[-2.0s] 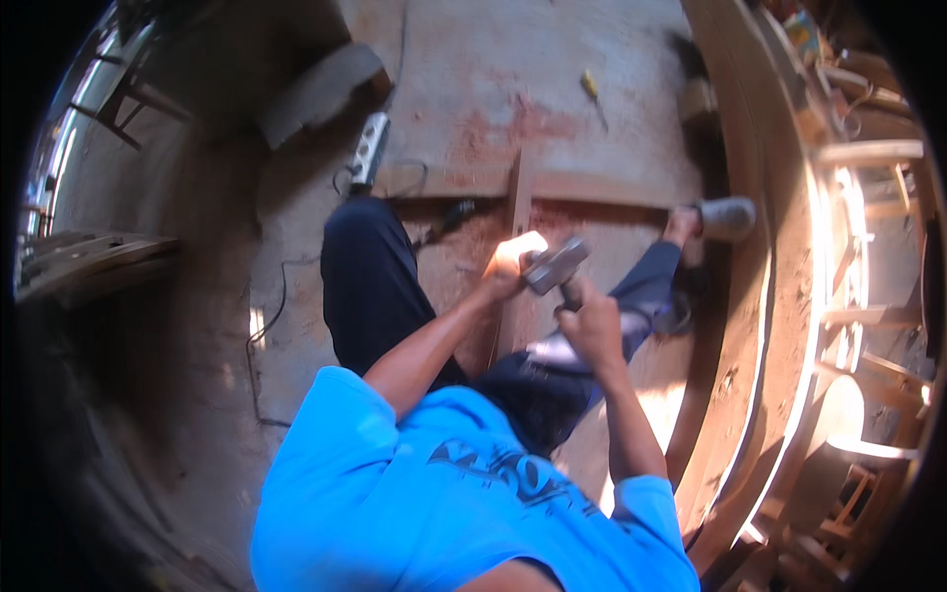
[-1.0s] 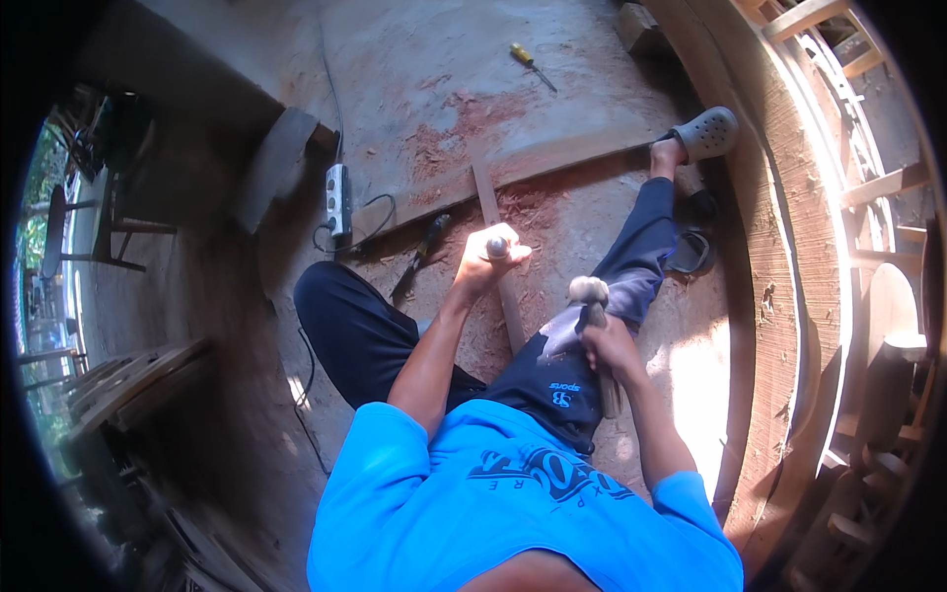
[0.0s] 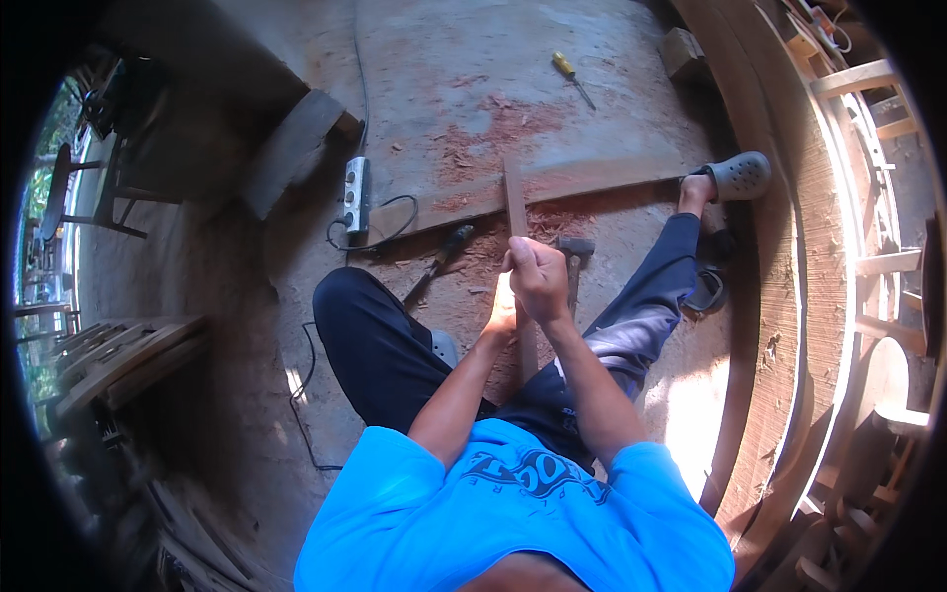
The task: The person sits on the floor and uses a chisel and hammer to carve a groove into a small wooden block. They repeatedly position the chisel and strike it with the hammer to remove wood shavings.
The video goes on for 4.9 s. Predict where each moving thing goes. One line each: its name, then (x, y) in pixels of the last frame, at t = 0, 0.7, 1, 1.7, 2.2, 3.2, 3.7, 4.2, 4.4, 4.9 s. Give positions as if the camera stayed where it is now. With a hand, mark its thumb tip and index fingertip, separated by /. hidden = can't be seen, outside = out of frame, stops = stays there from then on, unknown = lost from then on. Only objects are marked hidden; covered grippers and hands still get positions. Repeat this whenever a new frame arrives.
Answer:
metal hammer with wooden handle: (573, 266) (573, 266) (573, 266) (573, 270) (586, 252) (746, 293) (620, 272) (604, 305) (626, 351) (618, 354)
chisel with black and yellow handle: (516, 263) hidden hidden (476, 219) (508, 245) (541, 273) (535, 279) (528, 287) (533, 289) (485, 210)
left hand: (539, 277)/(537, 268) (531, 281)/(534, 273) (538, 269)/(543, 260) (513, 224)/(501, 216) (547, 255)/(533, 246) (571, 283)/(553, 283) (564, 289)/(549, 280) (558, 278)/(545, 278) (562, 279)/(548, 285) (517, 195)/(507, 195)
right hand: (514, 240)/(509, 271) (505, 249)/(511, 271) (496, 247)/(511, 278) (565, 274)/(582, 279) (572, 262)/(576, 268) (684, 318)/(694, 298) (608, 318)/(620, 283) (587, 330)/(595, 311) (611, 370)/(613, 365) (609, 372)/(611, 369)

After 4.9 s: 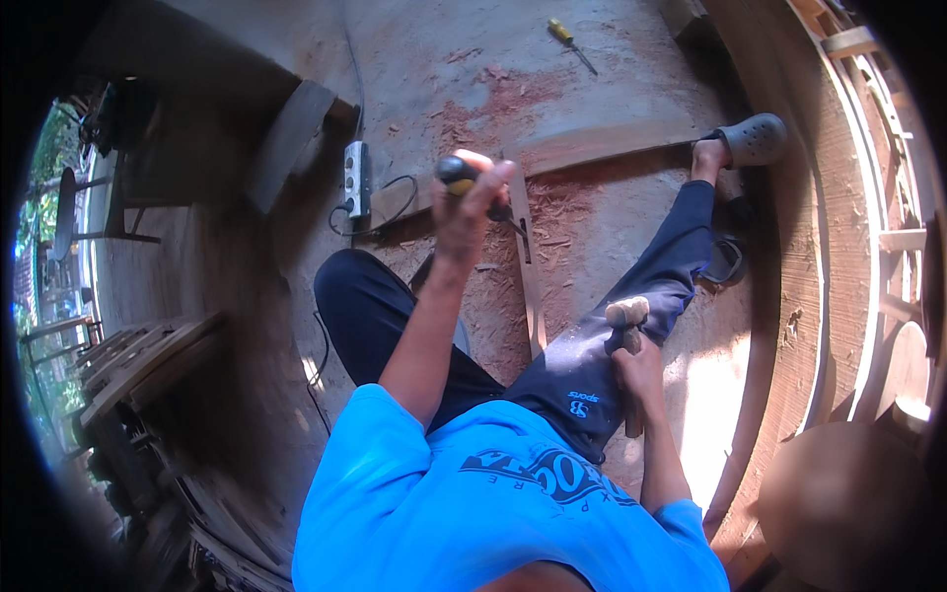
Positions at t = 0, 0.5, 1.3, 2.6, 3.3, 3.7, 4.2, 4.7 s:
metal hammer with wooden handle: (629, 332) (631, 327) (527, 197) (634, 335) (635, 331) (757, 212) (522, 178) (524, 188)
chisel with black and yellow handle: (471, 186) (514, 201) hidden (521, 224) (498, 200) (519, 200) hidden hidden
left hand: (504, 169)/(494, 169) (549, 198)/(534, 196) (555, 215)/(547, 209) (561, 231)/(542, 233) (528, 189)/(516, 193) (555, 198)/(538, 196) (539, 184)/(542, 187) (552, 193)/(549, 187)
right hand: (620, 350)/(623, 348) (617, 346)/(622, 344) (558, 218)/(561, 194) (623, 354)/(626, 351) (622, 347)/(626, 348) (711, 248)/(722, 247) (531, 213)/(535, 200) (547, 179)/(545, 159)

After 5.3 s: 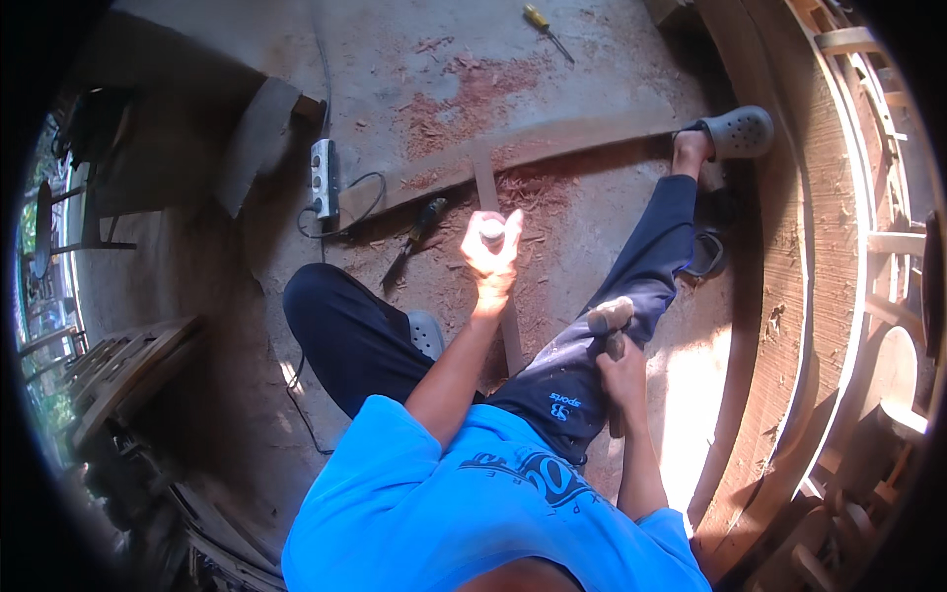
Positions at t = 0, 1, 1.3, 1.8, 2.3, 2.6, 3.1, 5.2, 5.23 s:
metal hammer with wooden handle: (614, 336) (580, 286) (572, 274) (559, 273) (559, 272) (560, 276) (562, 276) (623, 360) (622, 362)
chisel with black and yellow handle: (491, 234) (514, 220) (509, 216) (481, 187) (481, 202) (493, 227) (483, 205) (487, 277) (493, 275)
left hand: (519, 219)/(506, 228) (535, 204)/(519, 210) (534, 202)/(521, 209) (519, 183)/(499, 188) (513, 207)/(497, 205) (528, 227)/(511, 232) (528, 223)/(510, 224) (510, 293)/(502, 282) (512, 294)/(504, 282)
right hand: (603, 353)/(606, 347) (559, 281)/(570, 272) (562, 286)/(577, 284) (555, 282)/(568, 272) (551, 283)/(566, 272) (554, 287)/(568, 277) (553, 288)/(569, 280) (588, 406)/(599, 362) (586, 406)/(598, 362)

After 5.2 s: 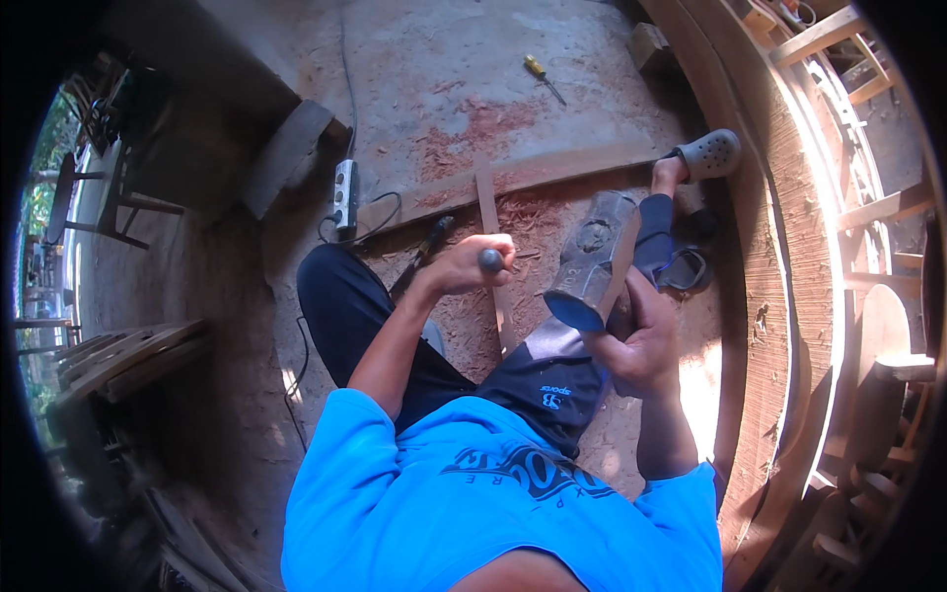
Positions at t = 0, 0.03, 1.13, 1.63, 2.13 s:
metal hammer with wooden handle: (604, 274) (603, 275) (588, 313) (609, 296) (555, 251)
chisel with black and yellow handle: (490, 260) (495, 260) (488, 214) (481, 217) (498, 249)
left hand: (510, 275)/(502, 265) (511, 277)/(504, 267) (516, 212)/(500, 215) (513, 221)/(496, 221) (525, 252)/(519, 241)
right hand: (579, 320)/(585, 277) (578, 320)/(583, 277) (566, 336)/(571, 312) (580, 318)/(589, 296) (542, 287)/(551, 249)

